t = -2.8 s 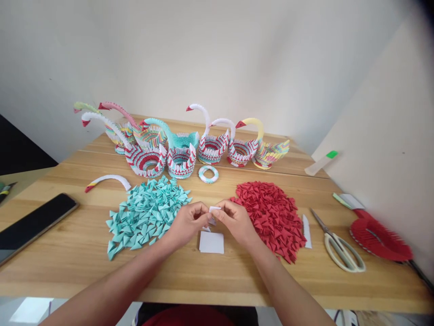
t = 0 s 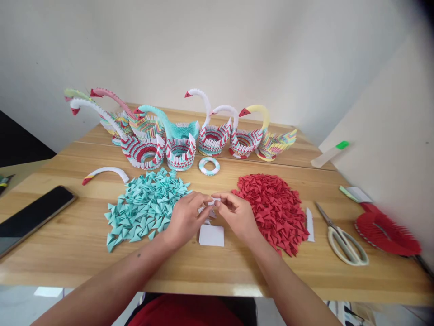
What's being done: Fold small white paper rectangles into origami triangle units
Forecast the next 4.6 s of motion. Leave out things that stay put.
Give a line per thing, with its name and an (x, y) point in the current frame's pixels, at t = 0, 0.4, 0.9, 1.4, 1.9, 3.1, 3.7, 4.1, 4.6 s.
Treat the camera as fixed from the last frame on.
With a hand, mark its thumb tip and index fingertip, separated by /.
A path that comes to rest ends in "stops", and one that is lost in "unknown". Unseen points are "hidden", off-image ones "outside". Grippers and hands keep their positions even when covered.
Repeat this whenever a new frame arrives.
left hand: (210, 205)/(212, 204) (210, 204)/(213, 203) (210, 202)/(212, 205) (209, 202)/(210, 207) (209, 204)/(212, 207) (208, 202)/(209, 192) (208, 205)/(216, 198) (208, 203)/(215, 194) (212, 204)/(220, 200)
right hand: (215, 202)/(211, 197) (215, 203)/(209, 195) (216, 202)/(210, 197) (215, 204)/(210, 197) (215, 204)/(211, 198) (212, 204)/(207, 199) (216, 201)/(213, 198) (220, 198)/(221, 198) (217, 204)/(210, 192)

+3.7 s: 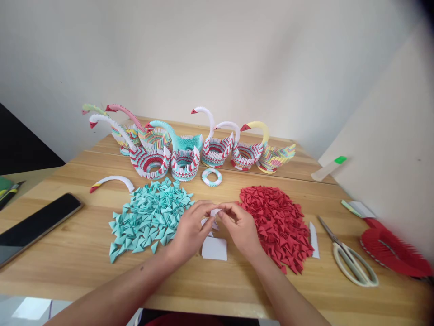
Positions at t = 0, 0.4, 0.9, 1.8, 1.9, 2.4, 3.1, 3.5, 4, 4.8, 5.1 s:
left hand: (212, 216)/(220, 209) (211, 214)/(218, 206) (215, 215)/(223, 212) (209, 213)/(208, 226) (209, 213)/(208, 226) (212, 210)/(211, 221) (212, 212)/(212, 222) (214, 215)/(214, 220) stops

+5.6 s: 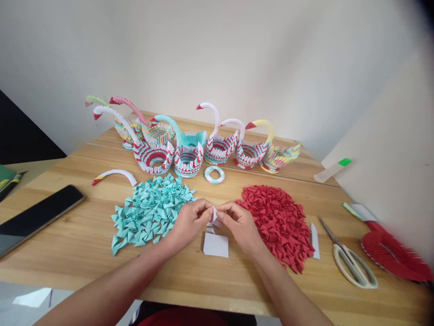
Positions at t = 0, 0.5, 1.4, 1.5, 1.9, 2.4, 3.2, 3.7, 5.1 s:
scissors with cream handles: (348, 255) (348, 255) (348, 255) (348, 255) (348, 255) (348, 255) (348, 255) (348, 255) (328, 244)
left hand: (213, 209)/(212, 219) (219, 211)/(217, 213) (221, 212)/(216, 216) (220, 212)/(215, 216) (217, 208)/(220, 212) (219, 215)/(221, 214) (219, 214)/(219, 221) (220, 209)/(217, 215) (216, 207)/(217, 206)
right hand: (218, 212)/(215, 212) (218, 212)/(218, 205) (218, 211)/(216, 208) (219, 211)/(216, 208) (225, 212)/(216, 210) (222, 212)/(219, 214) (226, 212)/(222, 218) (224, 211)/(220, 209) (322, 262)/(314, 237)

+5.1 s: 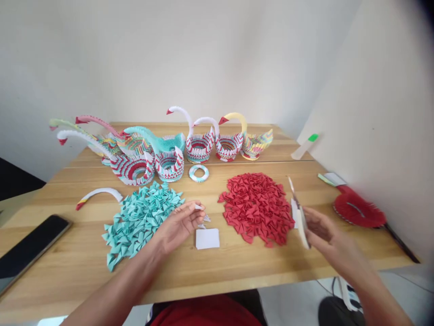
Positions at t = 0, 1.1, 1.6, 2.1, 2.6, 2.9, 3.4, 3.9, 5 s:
scissors with cream handles: (298, 216) (231, 242) (231, 240) stops
right hand: (296, 231)/(290, 211) (242, 246)/(232, 230) (243, 244)/(232, 228) (237, 243)/(228, 228) stops

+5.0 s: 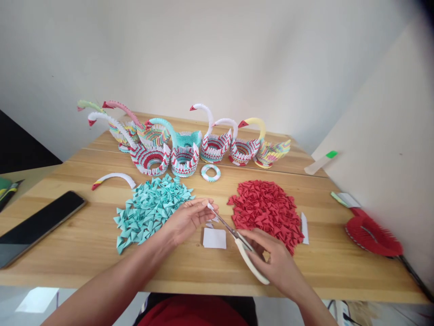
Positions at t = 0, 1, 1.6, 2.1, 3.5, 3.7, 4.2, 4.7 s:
small folded white paper piece: (210, 206) (210, 207) (213, 206) (212, 210) (218, 211) (219, 213) (218, 211) (217, 209)
scissors with cream handles: (242, 242) (235, 239) (333, 239) (338, 243) stops
left hand: (210, 202)/(213, 203) (209, 202)/(210, 202) (213, 203)/(211, 205) (213, 206)/(209, 207) (215, 210)/(215, 215) (216, 212)/(217, 216) (214, 210)/(215, 213) (216, 210)/(213, 215)
right hand: (246, 248)/(237, 233) (245, 249)/(236, 231) (330, 236)/(329, 232) (217, 214)/(213, 211) (219, 210)/(219, 214) (220, 213)/(219, 216) (223, 211)/(218, 211) (223, 210)/(218, 212)

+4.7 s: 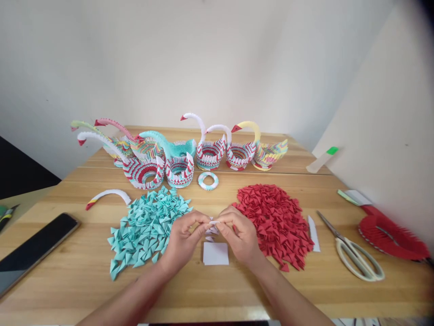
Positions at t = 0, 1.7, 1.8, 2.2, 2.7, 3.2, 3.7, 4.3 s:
left hand: (211, 223)/(210, 229) (207, 219)/(206, 220) (209, 221)/(207, 221) (212, 228)/(211, 227) stops

